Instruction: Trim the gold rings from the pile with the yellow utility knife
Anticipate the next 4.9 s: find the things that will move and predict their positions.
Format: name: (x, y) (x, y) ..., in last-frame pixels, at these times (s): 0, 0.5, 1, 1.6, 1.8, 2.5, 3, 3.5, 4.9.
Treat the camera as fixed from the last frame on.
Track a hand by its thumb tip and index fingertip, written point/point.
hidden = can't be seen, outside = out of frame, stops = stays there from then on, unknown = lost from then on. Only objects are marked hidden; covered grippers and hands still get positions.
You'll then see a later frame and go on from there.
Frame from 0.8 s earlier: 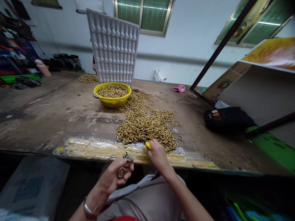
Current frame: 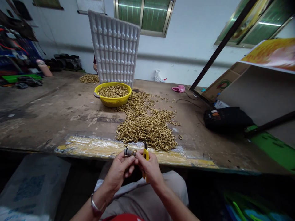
yellow utility knife: (146, 160) (144, 161) (152, 149) (152, 151) (148, 157) (146, 160) (143, 164) (155, 153) (147, 157)
gold ring: hidden hidden hidden (140, 146) (136, 151) (136, 153) (132, 159) (132, 166) hidden
left hand: (135, 156)/(136, 157) (137, 156)/(134, 159) (134, 157)/(131, 164) (129, 155)/(130, 160) (132, 154)/(131, 157) (135, 158)/(138, 156) (136, 158)/(133, 161) (132, 169)/(129, 171) (136, 156)/(136, 156)
right hand: (136, 152)/(137, 159) (145, 161)/(140, 161) (154, 148)/(151, 148) (143, 145)/(144, 150) (138, 148)/(139, 152) (136, 151)/(138, 155) (144, 163)/(139, 162) (155, 151)/(151, 151) (137, 148)/(140, 152)

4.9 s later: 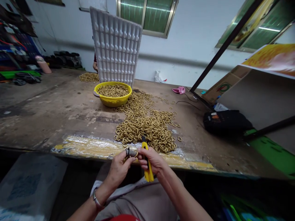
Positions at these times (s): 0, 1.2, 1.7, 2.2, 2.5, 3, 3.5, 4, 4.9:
yellow utility knife: (147, 159) (151, 151) (146, 164) (144, 159) (145, 162) (141, 165) (158, 148) (156, 144) (150, 154)
gold ring: (136, 154) (132, 161) hidden hidden hidden hidden hidden hidden hidden
gold ring: hidden hidden (135, 158) (134, 160) (135, 161) (130, 163) (129, 161) (129, 153) hidden
left hand: (135, 158)/(135, 158) (133, 162)/(131, 165) (137, 161)/(134, 159) (135, 162)/(134, 163) (135, 162)/(134, 164) (135, 162)/(132, 166) (130, 161)/(125, 169) (131, 154)/(129, 160) (141, 149)/(140, 152)
right hand: (137, 150)/(140, 154) (153, 150)/(149, 150) (135, 154)/(139, 157) (135, 156)/(134, 157) (138, 159)/(135, 159) (143, 164)/(137, 163) (159, 149)/(155, 147) (157, 143)/(154, 143) (145, 144)/(145, 149)

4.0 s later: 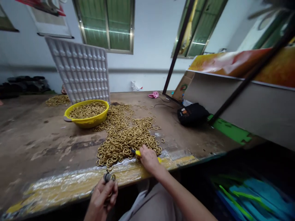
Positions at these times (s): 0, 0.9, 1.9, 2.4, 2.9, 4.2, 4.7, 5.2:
yellow utility knife: (143, 155) (136, 170) (135, 167) (135, 168) (129, 180) (136, 173) (135, 171) (138, 165)
gold ring: hidden hidden hidden hidden hidden (124, 170) (121, 177) hidden
left hand: (115, 179)/(114, 186) (125, 168)/(126, 171) (121, 168)/(121, 169) (122, 168)/(120, 174) (110, 157)/(107, 164) (124, 173)/(123, 177) (123, 181)/(121, 187) (121, 211)/(122, 199)
right hand: (143, 153)/(141, 154) (128, 161)/(130, 166) (124, 165)/(125, 166) (126, 166)/(126, 170) (128, 177)/(125, 178) (130, 171)/(128, 174) (139, 168)/(134, 170) (134, 163)/(135, 165)

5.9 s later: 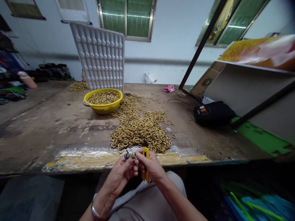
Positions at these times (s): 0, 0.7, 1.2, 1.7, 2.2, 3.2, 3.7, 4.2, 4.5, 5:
yellow utility knife: (147, 160) (142, 164) (151, 142) (148, 142) (148, 153) (154, 148) (147, 142) (146, 150) (144, 153) (142, 156)
gold ring: (134, 156) (130, 162) (129, 163) (130, 159) hidden hidden hidden hidden hidden hidden
gold ring: hidden hidden hidden hidden (136, 148) (136, 163) (128, 157) hidden hidden hidden
left hand: (134, 159)/(135, 158) (133, 160)/(133, 164) (132, 165)/(130, 173) (128, 159)/(130, 161) (134, 154)/(134, 154) (136, 164)/(132, 169) (128, 155)/(127, 161) (131, 150)/(129, 153) (132, 152)/(132, 156) (134, 154)/(132, 156)
right hand: (137, 153)/(137, 156) (145, 161)/(139, 162) (149, 142)/(149, 143) (146, 141)/(147, 144) (139, 144)/(141, 146) (154, 147)/(151, 148) (145, 141)/(145, 143) (138, 144)/(140, 147) (136, 146)/(137, 149) (137, 154)/(135, 155)

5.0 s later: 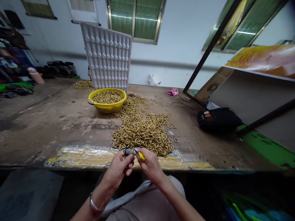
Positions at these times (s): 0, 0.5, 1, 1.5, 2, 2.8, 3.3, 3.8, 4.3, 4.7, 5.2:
yellow utility knife: (143, 158) (142, 157) (145, 160) (148, 161) (143, 164) (150, 148) (146, 158) (143, 163) (142, 164) (145, 160) (152, 151)
gold ring: (134, 153) (131, 157) (134, 157) (134, 160) (133, 161) (128, 161) hidden hidden hidden hidden hidden
gold ring: hidden hidden hidden hidden hidden hidden (134, 151) (132, 155) (131, 160) (133, 162) hidden
left hand: (136, 155)/(134, 157) (134, 156)/(131, 160) (132, 158)/(133, 160) (132, 159)/(136, 157) (136, 160)/(134, 162) (130, 163)/(127, 167) (133, 156)/(134, 156) (133, 157)/(134, 158) (134, 159)/(132, 162) (135, 166)/(131, 169) (130, 157)/(128, 161)
right hand: (139, 155)/(137, 156) (143, 154)/(139, 154) (134, 153)/(135, 155) (135, 155)/(136, 156) (144, 164)/(136, 160) (149, 146)/(149, 147) (138, 150)/(139, 151) (134, 153)/(135, 159) (143, 164)/(138, 163) (150, 159)/(144, 158) (152, 149)/(150, 150)

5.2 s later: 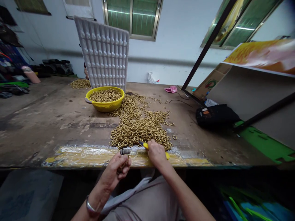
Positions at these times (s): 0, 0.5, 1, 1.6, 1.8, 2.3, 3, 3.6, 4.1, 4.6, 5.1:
yellow utility knife: (151, 149) (145, 156) (139, 160) (158, 147) (153, 152) (150, 155) (141, 162) (158, 148) (150, 149) (145, 164) (140, 165)
gold ring: hidden (134, 150) (129, 157) (129, 160) hidden hidden hidden hidden hidden hidden hidden
gold ring: hidden hidden hidden hidden hidden (136, 153) (131, 160) (131, 174) hidden hidden hidden
left hand: (128, 155)/(127, 159) (133, 154)/(133, 154) (131, 155)/(129, 160) (131, 162)/(128, 166) (131, 158)/(129, 160) (128, 154)/(127, 160) (134, 157)/(131, 160) (130, 182)/(128, 186) (122, 184)/(124, 185) (131, 161)/(133, 160) (132, 161)/(130, 167)
right hand: (151, 147)/(148, 148) (138, 146)/(139, 150) (139, 160)/(135, 160) (154, 147)/(154, 149) (150, 150)/(149, 151) (140, 147)/(142, 153) (144, 162)/(139, 160) (156, 147)/(154, 150) (150, 147)/(148, 148) (136, 156)/(136, 158) (141, 165)/(136, 164)

